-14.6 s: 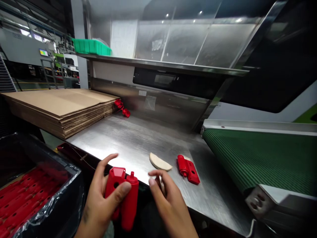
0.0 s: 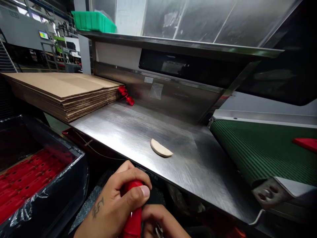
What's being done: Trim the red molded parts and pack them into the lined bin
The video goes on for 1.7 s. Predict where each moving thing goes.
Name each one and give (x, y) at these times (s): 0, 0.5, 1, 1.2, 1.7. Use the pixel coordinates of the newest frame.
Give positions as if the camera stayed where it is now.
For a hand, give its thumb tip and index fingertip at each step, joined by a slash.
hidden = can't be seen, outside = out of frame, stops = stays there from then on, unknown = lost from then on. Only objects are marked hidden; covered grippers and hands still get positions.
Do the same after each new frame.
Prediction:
red molded part: (133, 212) (129, 188) (126, 196) (123, 198) (120, 188)
beige half-round pad: (161, 149) (161, 149) (154, 144) (143, 158) (95, 207)
thin metal trimming tool: hidden (176, 135) (184, 148) stops
left hand: (149, 185)/(153, 192) (144, 189)/(137, 161) (134, 204)/(129, 168) (133, 204)/(119, 162) (120, 185)/(122, 154)

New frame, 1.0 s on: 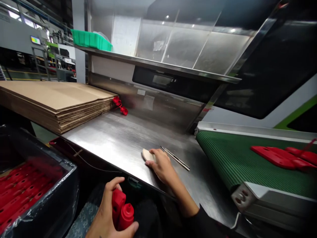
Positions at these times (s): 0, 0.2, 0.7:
red molded part: (122, 210) (119, 212) (117, 202)
beige half-round pad: (148, 156) (139, 172) (103, 220)
left hand: (129, 218)/(125, 180) (129, 218)/(115, 175) (117, 198)/(118, 167)
right hand: (150, 162)/(150, 154) (144, 175)/(141, 171) (135, 196)/(131, 203)

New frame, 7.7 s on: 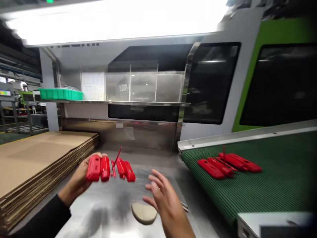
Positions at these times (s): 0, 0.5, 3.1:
red molded part: (98, 169) (112, 223) outside
red molded part: (126, 170) (156, 226) (124, 215)
left hand: (103, 156)/(102, 156) (105, 196)/(116, 185) outside
right hand: (159, 183)/(154, 176) (153, 217)/(160, 197) outside

